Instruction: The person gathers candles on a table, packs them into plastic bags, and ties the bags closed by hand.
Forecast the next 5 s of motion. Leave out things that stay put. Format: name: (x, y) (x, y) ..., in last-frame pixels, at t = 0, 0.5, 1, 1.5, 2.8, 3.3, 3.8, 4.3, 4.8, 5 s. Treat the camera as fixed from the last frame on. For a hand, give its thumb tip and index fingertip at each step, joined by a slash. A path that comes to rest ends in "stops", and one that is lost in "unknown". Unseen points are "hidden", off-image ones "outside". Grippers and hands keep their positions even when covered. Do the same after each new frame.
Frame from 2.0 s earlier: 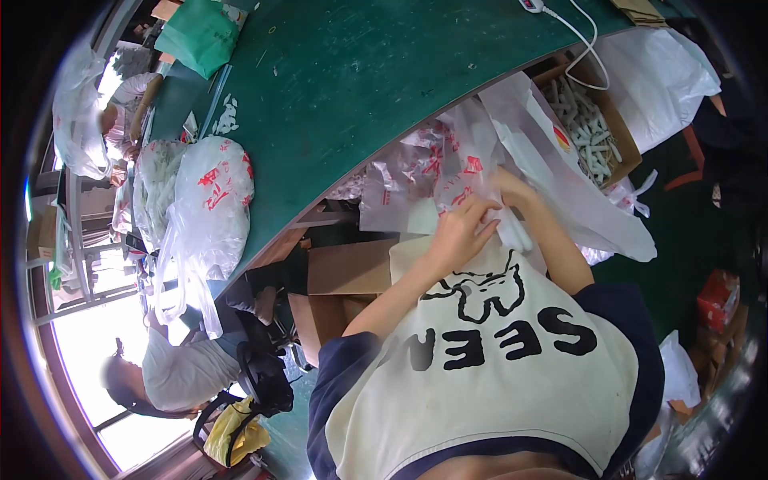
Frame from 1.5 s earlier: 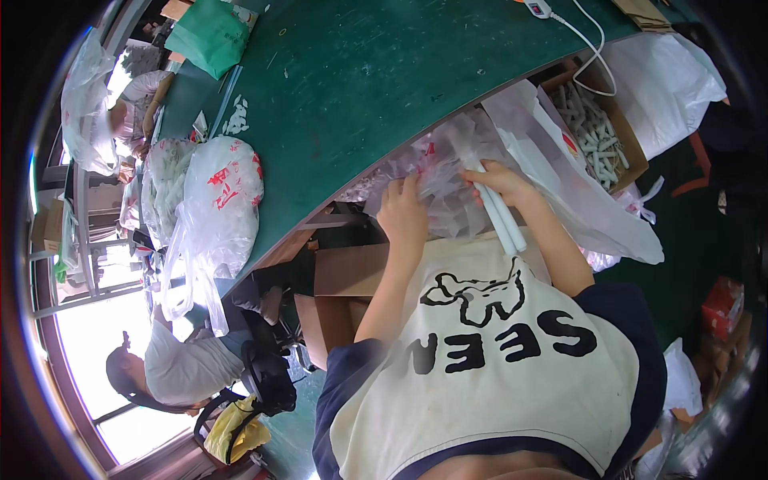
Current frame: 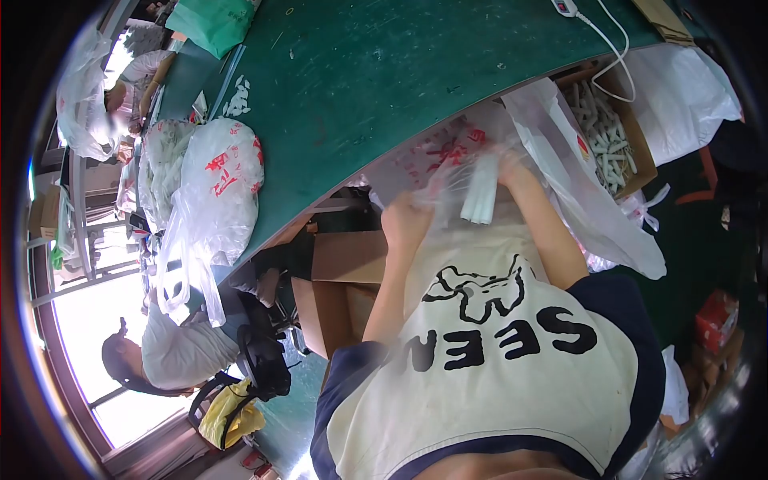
translucent plastic bag with red print: (442, 168) (437, 167) (441, 173) (449, 173) (455, 174) (450, 170) (457, 176) (454, 176) stops
left hand: (416, 207)/(413, 199) (416, 219)/(421, 214) (463, 231)/(455, 220) (471, 231)/(477, 222) (457, 229)/(464, 224) (478, 221)/(491, 201) (499, 243)/(511, 219) (459, 232)/(455, 226) (492, 217)/(492, 204) (451, 202)/(450, 195)
right hand: (482, 135)/(472, 134) (485, 133)/(475, 130) (483, 142)/(474, 137) (481, 144)/(472, 138) (468, 154)/(462, 148) (465, 164)/(461, 156) (470, 184)/(467, 173) (459, 156)/(456, 143) (465, 175)/(462, 162) (484, 174)/(481, 158)

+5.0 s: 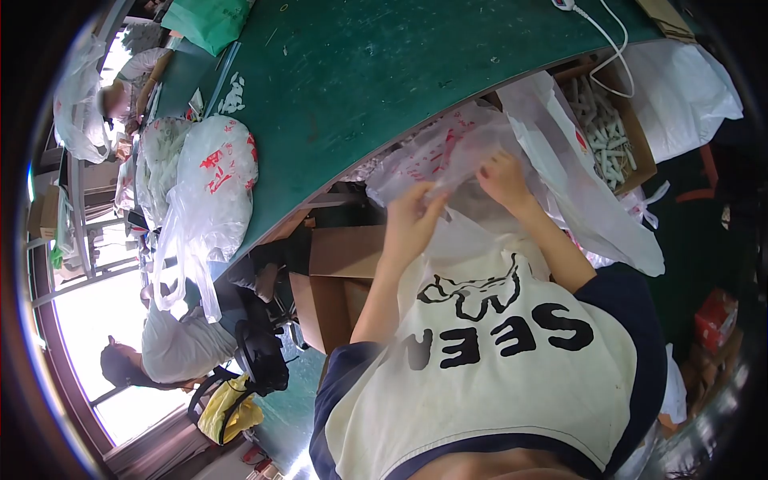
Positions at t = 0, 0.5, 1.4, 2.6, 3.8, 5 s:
translucent plastic bag with red print: (446, 166) (440, 174) (375, 199) (365, 201) (384, 197) (382, 198)
left hand: (443, 198)/(443, 190) (394, 219)/(391, 205) (304, 226)/(302, 222) (331, 185)/(338, 178) (345, 207)/(347, 205) (325, 226)/(325, 222)
right hand: (479, 170)/(476, 153) (503, 177)/(502, 158) (448, 115)/(454, 108) (389, 181)/(375, 173) (477, 188)/(474, 188) (481, 195)/(477, 193)

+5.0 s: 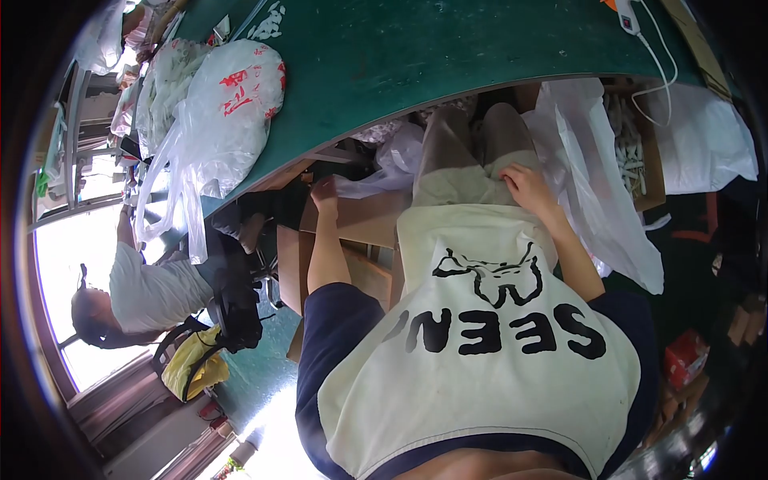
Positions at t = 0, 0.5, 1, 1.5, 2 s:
translucent plastic bag with red print: (396, 162) (393, 168) (395, 168) (400, 158) (407, 150)
left hand: (331, 179)/(332, 176) (336, 184)/(341, 177) (368, 199)/(344, 194) (379, 168)/(373, 170) (414, 192)/(405, 181)

